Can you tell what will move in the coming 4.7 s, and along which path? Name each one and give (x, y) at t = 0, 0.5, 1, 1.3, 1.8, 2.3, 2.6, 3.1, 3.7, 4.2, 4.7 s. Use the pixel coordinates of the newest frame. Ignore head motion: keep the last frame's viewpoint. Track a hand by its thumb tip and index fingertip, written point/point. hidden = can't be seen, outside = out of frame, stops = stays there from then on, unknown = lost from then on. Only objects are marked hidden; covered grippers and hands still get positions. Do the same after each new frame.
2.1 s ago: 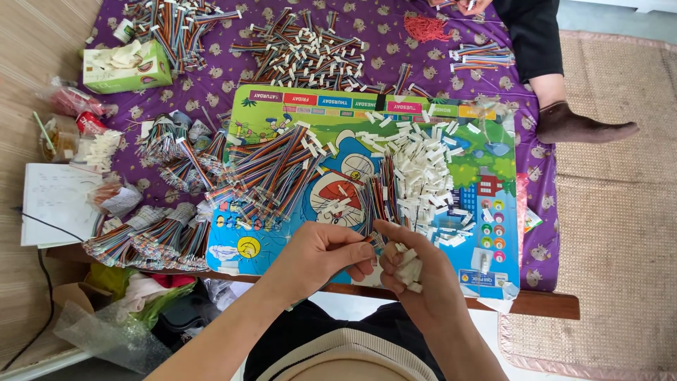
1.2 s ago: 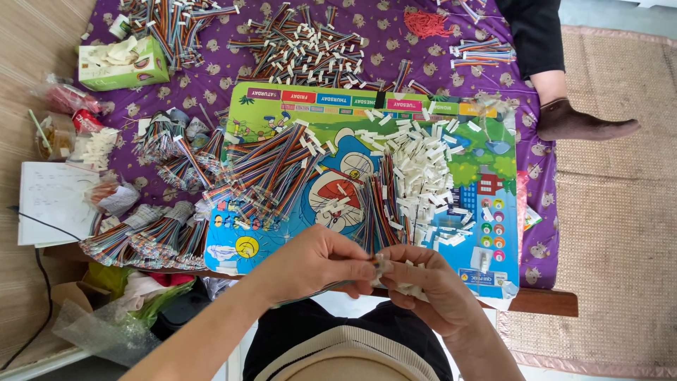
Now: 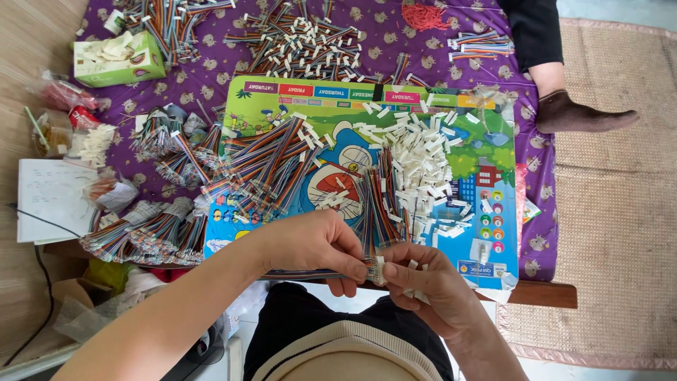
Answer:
rainbow ribbon cable: (315, 274) (315, 280) (313, 287) (327, 288) (320, 282) (326, 281) (343, 273) (345, 254) (337, 258) hidden hidden
handful of white plastic connectors: (415, 279) (417, 271) (408, 273) (404, 279) (412, 277) (412, 272) (407, 266) (405, 266) (397, 272) hidden hidden
left hand: (370, 277)/(358, 287) (365, 281)/(354, 289) (364, 279)/(357, 291) (353, 280)/(344, 301) (358, 269)/(343, 288) (361, 265)/(348, 285) (367, 257)/(351, 273) (362, 260)/(347, 274) (353, 259)/(333, 268) (354, 236)/(347, 236) (369, 233)/(364, 242)
right hand: (385, 271)/(381, 263) (379, 273)/(380, 265) (374, 272)/(372, 267) (367, 279)/(365, 275) (377, 276)/(376, 269) (377, 269)/(377, 265) (372, 265)/(373, 262) (372, 256)/(372, 254) (367, 256)/(367, 254) (379, 250)/(394, 244) (384, 237)/(392, 240)

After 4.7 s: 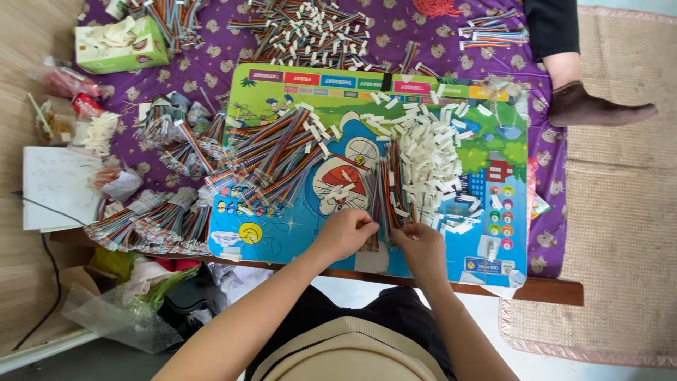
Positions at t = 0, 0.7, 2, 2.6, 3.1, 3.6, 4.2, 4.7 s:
rainbow ribbon cable: (385, 206) (397, 200) (365, 264) (352, 268) (348, 270) (350, 269) (346, 281) (340, 286)
left hand: (377, 226)/(372, 235) (388, 215)/(393, 226) (409, 232)/(392, 251) (390, 245)/(397, 248) (384, 240)/(386, 248) (391, 243)/(393, 250) (385, 252)/(391, 258) (385, 257)/(388, 266)
right hand: (392, 230)/(400, 233) (409, 228)/(411, 239) (406, 204)/(398, 228) (401, 208)/(413, 237) (399, 224)/(386, 225) (395, 221)/(388, 223) (399, 214)/(384, 236) (394, 223)/(371, 235)

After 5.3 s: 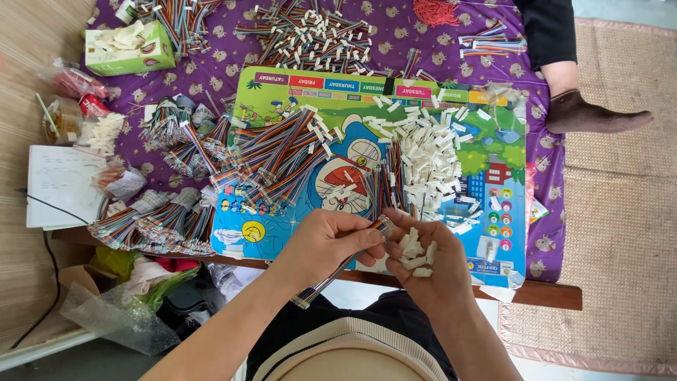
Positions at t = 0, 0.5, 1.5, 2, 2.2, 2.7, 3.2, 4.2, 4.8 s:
rainbow ribbon cable: (336, 268) (331, 275) (327, 268) (319, 257) stops
left hand: (382, 236)/(384, 250) (376, 255)/(379, 256) (377, 258)/(380, 259) (370, 257)/(370, 262) (367, 258)/(369, 262) (366, 259)/(358, 269) stops
right hand: (415, 227)/(385, 211) (397, 230)/(383, 219) (380, 252)/(374, 237) (388, 250)/(379, 239) (388, 253)/(378, 240) (386, 253)/(381, 245) (382, 257)/(376, 250) (379, 251)/(376, 246) (378, 258)/(378, 252)

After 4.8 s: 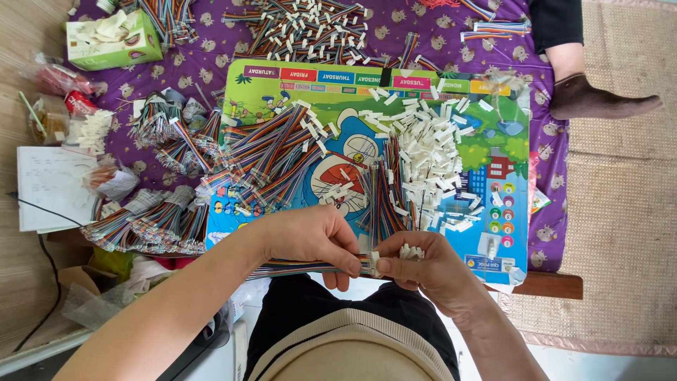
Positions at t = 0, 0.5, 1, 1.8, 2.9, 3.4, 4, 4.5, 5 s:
rainbow ribbon cable: (311, 267) (311, 272) (312, 280) (319, 278) (348, 252) (346, 263) (345, 254) (285, 161) (285, 161)
left hand: (362, 272)/(352, 281) (362, 274)/(356, 285) (361, 280)/(352, 289) (369, 270)/(364, 284) (369, 259)/(355, 275) (365, 265)/(349, 289) (359, 261)/(349, 278) (377, 231)/(362, 242) (370, 234)/(358, 236)
right hand: (377, 266)/(377, 259) (380, 270)/(376, 261) (375, 271)/(377, 266) (380, 266)/(379, 258) (376, 249)/(377, 247) (367, 264)/(366, 260) (376, 253)/(377, 247) (395, 244)/(395, 243) (381, 243)/(378, 239)

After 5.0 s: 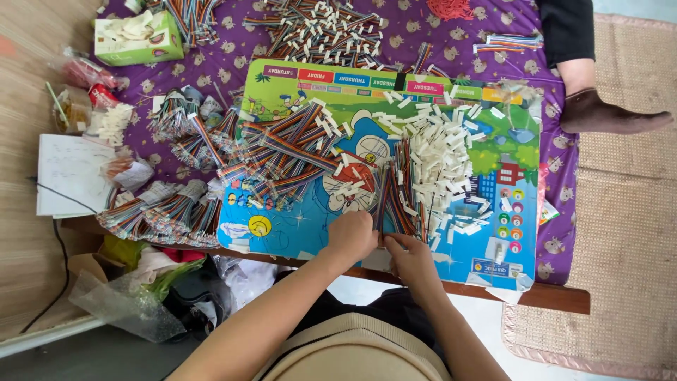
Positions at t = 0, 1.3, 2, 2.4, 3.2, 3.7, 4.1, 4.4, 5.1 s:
rainbow ribbon cable: (382, 201) (404, 180) (370, 211) (370, 264) (356, 273) (352, 277) (352, 274) (346, 271) (347, 263)
handful of white plastic connectors: hidden (435, 251) (417, 269) (454, 226) (437, 229) stops
left hand: (377, 231)/(365, 233) (407, 236)/(426, 228) (368, 155)/(382, 155) (411, 235)/(409, 245) (395, 247)/(398, 255) (396, 245)/(401, 248) (394, 242)/(397, 246) (394, 236)/(395, 241) (394, 225)/(395, 244)
right hand: (388, 239)/(385, 236) (401, 237)/(408, 256) (381, 261)/(373, 277) (417, 208)/(403, 213) (402, 214)/(389, 225) (399, 210)/(386, 230) (407, 212)/(400, 246) (407, 206)/(398, 247) (394, 209)/(388, 220)

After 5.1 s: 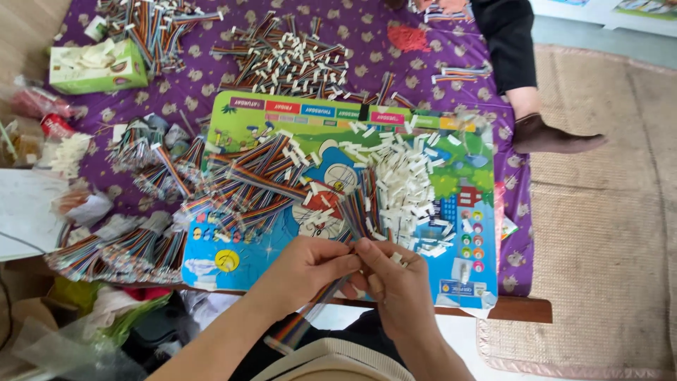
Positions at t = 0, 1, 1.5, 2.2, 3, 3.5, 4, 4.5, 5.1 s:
rainbow ribbon cable: (316, 301) (304, 287) (301, 296) (291, 296) (289, 301) (289, 301) (293, 305) (324, 281) (271, 171)
handful of white plastic connectors: (399, 260) (379, 285) (381, 278) (396, 303) (386, 291) (386, 295) (385, 289) (382, 282) hidden
left hand: (361, 260)/(363, 279) (349, 265)/(353, 276) (348, 282)/(352, 291) (341, 294)/(337, 307) (337, 306)/(328, 316) (340, 304)/(334, 314) (343, 295)/(337, 314) (341, 283)/(331, 304) (300, 192)/(296, 172)
right hand: (362, 242)/(356, 253) (358, 262)/(351, 249) (354, 281)/(350, 261) (363, 290)/(353, 280) (355, 294)/(349, 288) (359, 300)/(354, 293) (352, 289)/(349, 284) (352, 280)/(351, 277) (388, 242)/(389, 248)

